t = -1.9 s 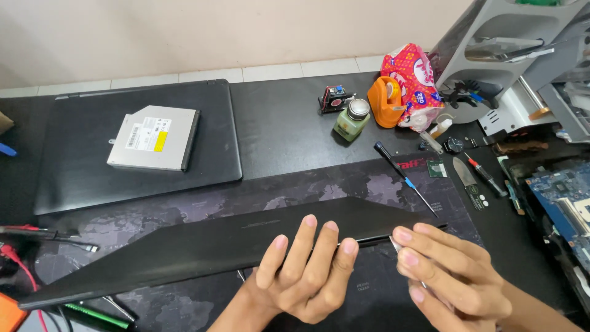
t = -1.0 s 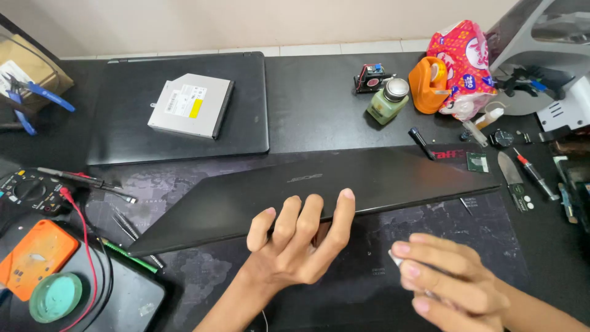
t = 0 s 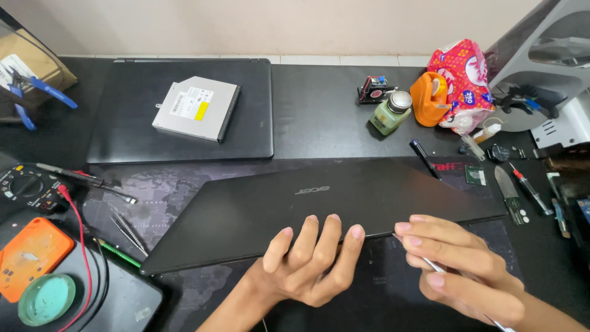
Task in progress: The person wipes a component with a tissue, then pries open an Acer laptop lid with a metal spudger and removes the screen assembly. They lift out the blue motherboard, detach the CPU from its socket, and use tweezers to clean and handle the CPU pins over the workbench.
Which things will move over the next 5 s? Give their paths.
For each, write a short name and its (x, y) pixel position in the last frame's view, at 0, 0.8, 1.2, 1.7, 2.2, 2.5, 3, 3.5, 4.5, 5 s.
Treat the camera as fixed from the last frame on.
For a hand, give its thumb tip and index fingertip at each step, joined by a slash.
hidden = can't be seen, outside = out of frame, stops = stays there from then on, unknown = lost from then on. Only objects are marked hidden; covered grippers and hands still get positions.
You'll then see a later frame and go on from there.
black Acer laptop screen assembly: (315, 207) (311, 203) (302, 204) (299, 207) (292, 207) (279, 210) (266, 216) (251, 223) (239, 194) (254, 174)
metal spudger: (452, 281) (377, 280) (366, 286) (363, 280) (313, 286) (297, 285) (237, 284) (247, 284) (473, 135) (478, 161)
left hand: (346, 241)/(357, 233) (294, 241)/(300, 217) (266, 243)/(258, 217) (245, 242)/(247, 218) (231, 248)/(238, 221) (227, 241)/(147, 223) (227, 236)/(146, 229) (225, 237)/(153, 225) (118, 216)/(55, 214) (280, 188)/(287, 173)
right hand: (411, 259)/(444, 266) (361, 277)/(366, 274) (348, 270)/(355, 276) (344, 259)/(344, 268) (301, 274)/(297, 251) (287, 271)/(283, 250) (233, 281)/(220, 283) (239, 274)/(233, 282) (480, 153)/(466, 153) (415, 164)/(434, 162)

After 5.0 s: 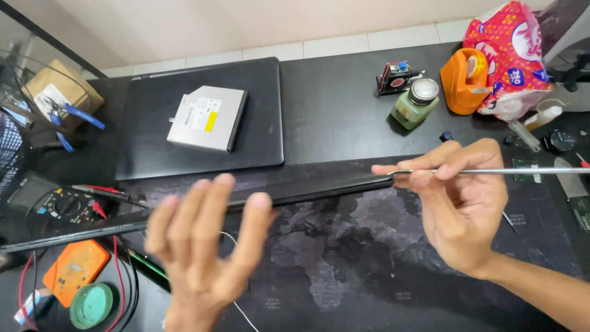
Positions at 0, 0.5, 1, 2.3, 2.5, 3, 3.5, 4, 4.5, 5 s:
black Acer laptop screen assembly: (226, 201) (241, 196) (238, 197) (236, 204) (236, 205) (232, 141) (255, 175) (325, 216) (344, 217) (346, 228)
metal spudger: (502, 171) (490, 183) (479, 184) (414, 167) (406, 168) (401, 122) (399, 138) (471, 214) (452, 216) (452, 216)
left hand: (261, 211)/(258, 200) (350, 197)/(375, 196) (350, 202)/(375, 203) (346, 219)/(386, 202) (346, 215)/(388, 199) (337, 120)/(380, 90) (244, 169)/(226, 152) (338, 165)/(333, 135) (358, 162)/(350, 146) (346, 169)/(344, 151)
right hand: (421, 175)/(445, 173) (404, 186)/(429, 177) (401, 185)/(423, 178) (363, 173)/(366, 172) (361, 170)/(363, 171) (370, 153)/(371, 142) (398, 150)/(390, 141) (472, 223)/(477, 210) (471, 183)/(477, 164) (467, 170)/(476, 151)

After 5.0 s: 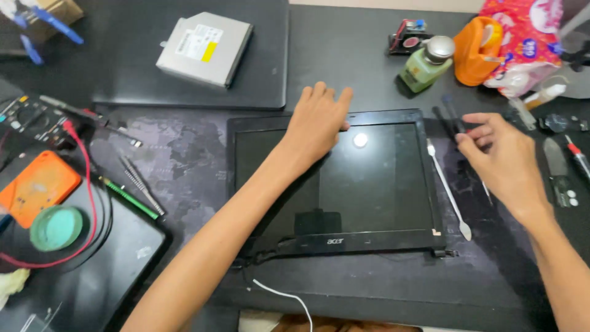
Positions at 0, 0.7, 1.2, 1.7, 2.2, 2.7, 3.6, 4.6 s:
black Acer laptop screen assembly: (332, 183) (327, 171) stops
black and blue screwdriver: (465, 143) (208, 238) (200, 240) (172, 258) (160, 261) (176, 266) (169, 258) (172, 258)
left hand: (341, 123)/(343, 102) (207, 215)/(209, 208) (204, 239)/(209, 232) (213, 247)/(215, 239) (217, 244)/(216, 236) (214, 245)/(218, 234) (217, 245)/(218, 234) (219, 246)/(218, 234)
right hand: (461, 138)/(473, 120) (238, 229)/(238, 197) (226, 239)/(216, 219) (194, 262)/(180, 239) (192, 255)/(180, 244) (204, 277)/(196, 256) (201, 267)/(187, 248) (204, 258)/(192, 245)

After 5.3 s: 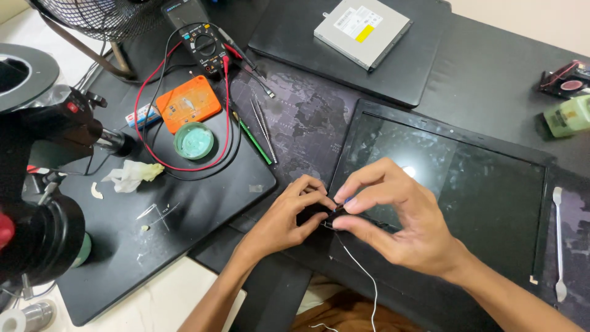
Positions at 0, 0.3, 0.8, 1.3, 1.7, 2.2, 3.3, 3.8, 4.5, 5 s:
black and blue screwdriver: (341, 208) (344, 203) (499, 214) outside outside outside outside outside outside outside
left hand: (324, 221)/(331, 207) (325, 221)/(330, 209) (333, 206)/(330, 203) (565, 220)/(551, 213) outside outside outside (546, 296)/(569, 282) (547, 314)/(559, 308) (542, 314)/(557, 311)
right hand: (345, 226)/(358, 203) (355, 214)/(368, 193) (501, 220)/(570, 208) outside outside outside outside outside outside outside

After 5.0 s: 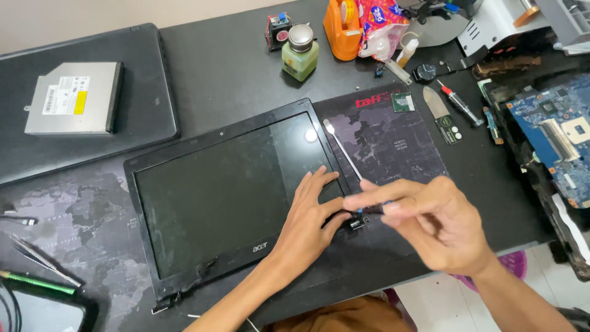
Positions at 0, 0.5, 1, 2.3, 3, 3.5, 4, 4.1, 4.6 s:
black and blue screwdriver: (371, 208) (369, 222) (374, 216) (383, 165) (398, 165) stops
blue motherboard: (560, 135) (560, 135) (560, 135) (560, 135) (560, 135) outside outside (579, 120) (378, 140)
left hand: (346, 218)/(350, 207) (347, 219)/(350, 209) (348, 218)/(351, 207) (387, 59)/(389, 53) (440, 81)/(445, 67) (452, 101)/(459, 89) (451, 111)/(451, 102) (448, 105)/(446, 106) (355, 106)/(366, 116)
right hand: (381, 233)/(396, 212) (385, 239)/(398, 227) (386, 233)/(402, 216) (371, 133)/(371, 122) (534, 134)/(589, 103) (553, 151)/(584, 124) (548, 145)/outside (537, 153)/(581, 118) (427, 184)/(433, 140)

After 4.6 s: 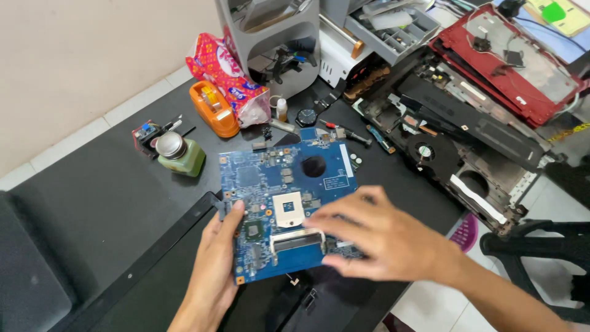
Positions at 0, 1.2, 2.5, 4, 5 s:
blue motherboard: (288, 203) (194, 234) (174, 229) (176, 243) (194, 274)
green CPU chip: hidden (294, 156) (157, 251) (161, 249) (136, 235)
left hand: (239, 203)/(257, 201) (122, 261)/(144, 250) (68, 295)/(98, 273) (97, 272)/(125, 255) (114, 282)/(106, 276)
right hand: (332, 253)/(315, 213) (306, 171)/(294, 146) (168, 251)/(146, 234) (155, 253)/(137, 261) (141, 234)/(125, 227)

